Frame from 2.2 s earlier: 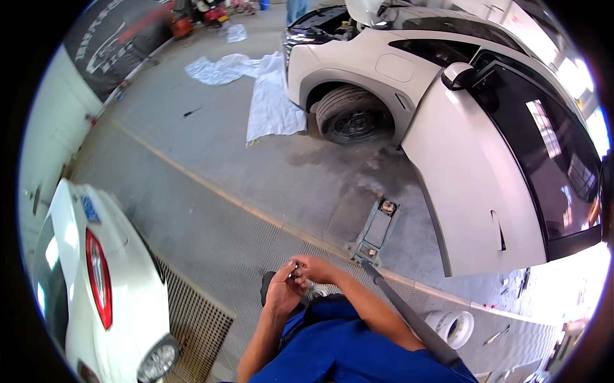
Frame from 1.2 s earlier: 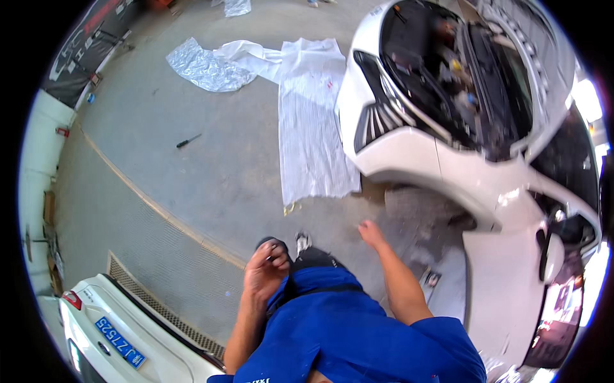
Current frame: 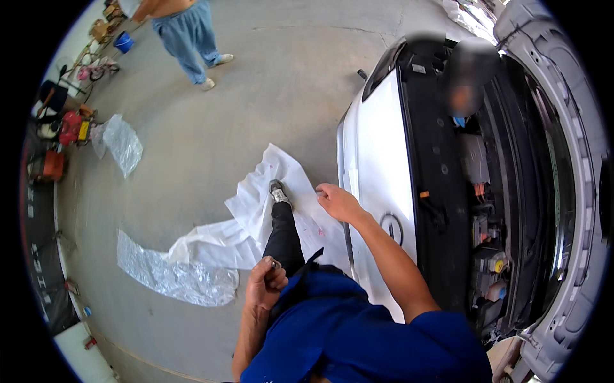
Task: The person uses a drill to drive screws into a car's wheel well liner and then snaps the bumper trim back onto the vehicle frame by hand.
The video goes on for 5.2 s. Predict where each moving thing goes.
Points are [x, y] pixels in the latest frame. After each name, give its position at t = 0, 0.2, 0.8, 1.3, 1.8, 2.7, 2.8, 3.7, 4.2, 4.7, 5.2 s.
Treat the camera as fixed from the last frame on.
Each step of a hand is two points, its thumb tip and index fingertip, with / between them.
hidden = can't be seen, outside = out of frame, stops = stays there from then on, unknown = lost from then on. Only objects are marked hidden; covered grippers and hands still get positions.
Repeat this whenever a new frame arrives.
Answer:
teal cordless drill: [363, 75] [363, 75] [363, 75] [363, 75] [363, 75] [363, 75] [363, 75] [375, 69] [388, 64] stops
small handful of screws: [274, 265] [243, 126] outside outside outside [405, 63] [395, 74] [382, 87] hidden hidden hidden
left hand: [270, 258]/[269, 270] [243, 111]/[238, 125] outside outside outside [407, 62]/[408, 62] [397, 74]/[397, 74] [383, 90]/[381, 90] [376, 91]/[374, 92] [392, 86]/[390, 84] [398, 83]/[394, 81]
right hand: [320, 198]/[321, 190] [331, 159]/[333, 158] [342, 26]/[343, 31] [362, 56]/[360, 62] [385, 26]/[383, 31] [375, 62]/[370, 67] [369, 67]/[364, 73] [378, 64]/[373, 69] [392, 60]/[387, 65] [385, 61]/[386, 66] [383, 61]/[386, 67]

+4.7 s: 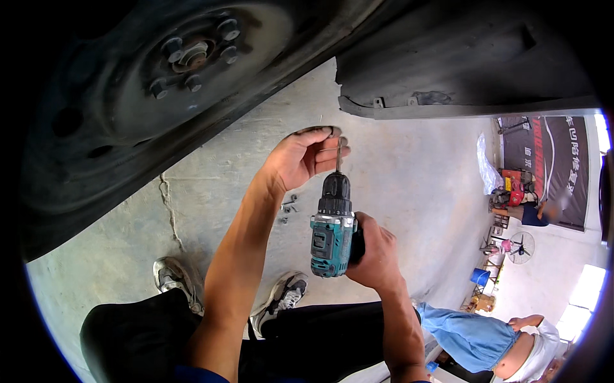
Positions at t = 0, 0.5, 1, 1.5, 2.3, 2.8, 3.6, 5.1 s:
teal cordless drill: [333, 239] [330, 238] [323, 228] [328, 153] [279, 122] [273, 118] [277, 121] [320, 84]
small silver screw: [337, 133] [337, 130] [340, 124] [403, 71] [376, 94] [369, 87] [372, 100] [411, 95]
left hand: [327, 130]/[335, 139] [332, 124]/[343, 135] [335, 122]/[346, 131] [294, 174]/[318, 148] [279, 139]/[284, 127] [274, 133]/[279, 118] [277, 138]/[283, 126] [328, 101]/[330, 92]
right hand: [343, 250]/[354, 217] [347, 247]/[353, 213] [340, 238]/[349, 206] [323, 182]/[352, 147] [385, 129]/[399, 125] [385, 118]/[396, 127] [388, 126]/[378, 104] [390, 118]/[403, 124]

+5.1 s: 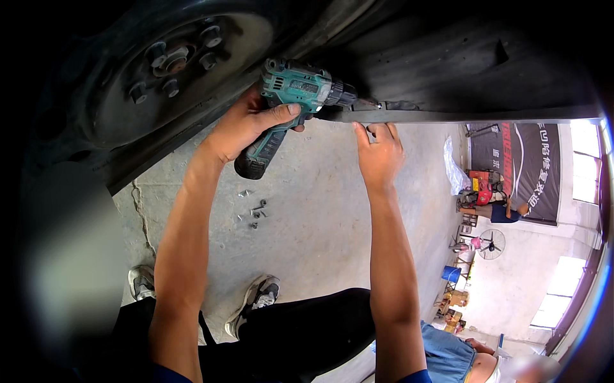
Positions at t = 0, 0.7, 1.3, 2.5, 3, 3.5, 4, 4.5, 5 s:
teal cordless drill: [293, 93] [284, 89] [273, 89] [291, 90] [292, 91] [288, 95] [284, 103] stops
left hand: [300, 110]/[302, 101] [286, 104]/[288, 97] [282, 108]/[281, 101] [301, 111]/[299, 100] [303, 112]/[302, 103] [289, 112]/[290, 103] [292, 116]/[289, 110] [290, 115]/[287, 108] [288, 114]/[288, 108]
right hand: [358, 126]/[371, 131] [347, 121]/[363, 119] [344, 128]/[354, 123] [352, 129]/[367, 130] [351, 128]/[366, 129] [343, 128]/[359, 120] [342, 134]/[356, 136] stops

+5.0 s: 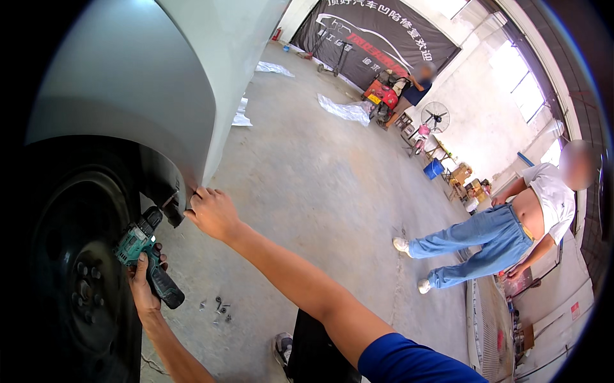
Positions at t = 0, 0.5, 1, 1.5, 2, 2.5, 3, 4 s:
teal cordless drill: [138, 246] [130, 264] [136, 273] [138, 268] [139, 269] [141, 263] [140, 261] [150, 255]
small silver screw: hidden hidden hidden hidden [196, 236] [186, 195] [176, 209] [161, 204]
left hand: [144, 251]/[147, 243] [138, 270]/[141, 263] [144, 275]/[147, 270] [147, 270]/[150, 265] [147, 271]/[151, 263] [147, 271]/[155, 257] [146, 270]/[157, 256] [146, 265]/[161, 257]
right hand: [189, 216]/[199, 205] [181, 209]/[189, 201] [220, 262]/[216, 254] [205, 279]/[202, 272] [195, 241]/[197, 241] [187, 191]/[188, 191] [180, 203]/[179, 201] [164, 195]/[162, 195]

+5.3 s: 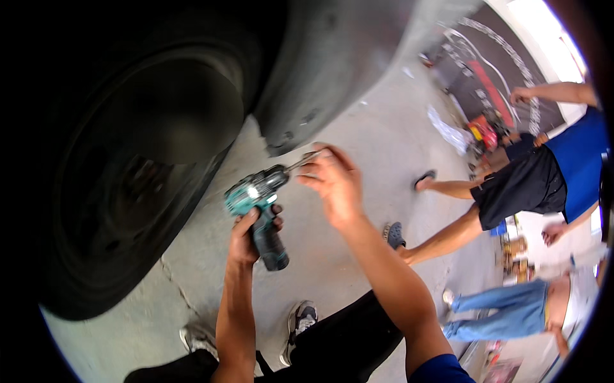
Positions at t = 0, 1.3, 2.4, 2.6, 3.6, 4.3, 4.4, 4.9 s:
teal cordless drill: [251, 195] [238, 199] [239, 198] [240, 197] [243, 187] stops
small silver screw: [316, 154] [296, 149] [289, 153] [294, 157] stops
left hand: [253, 208]/[267, 197] [247, 205]/[253, 194] [250, 201]/[256, 195] [251, 202]/[255, 195] [256, 194]/[257, 188] stops
right hand: [323, 151]/[314, 147] [325, 167]/[316, 154] [320, 166]/[308, 153] [317, 170]/[317, 165] [312, 172]/[315, 171] [308, 174]/[313, 180] stops

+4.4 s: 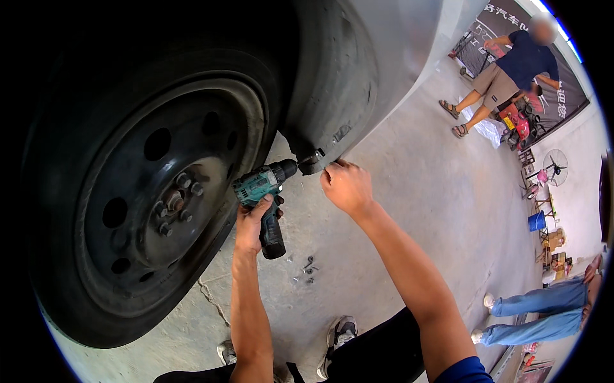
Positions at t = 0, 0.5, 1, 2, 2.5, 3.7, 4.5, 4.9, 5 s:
right hand: [329, 172]/[335, 178] [329, 171]/[335, 177] [327, 171]/[332, 175] [316, 174]/[321, 175] [328, 169]/[333, 172] stops

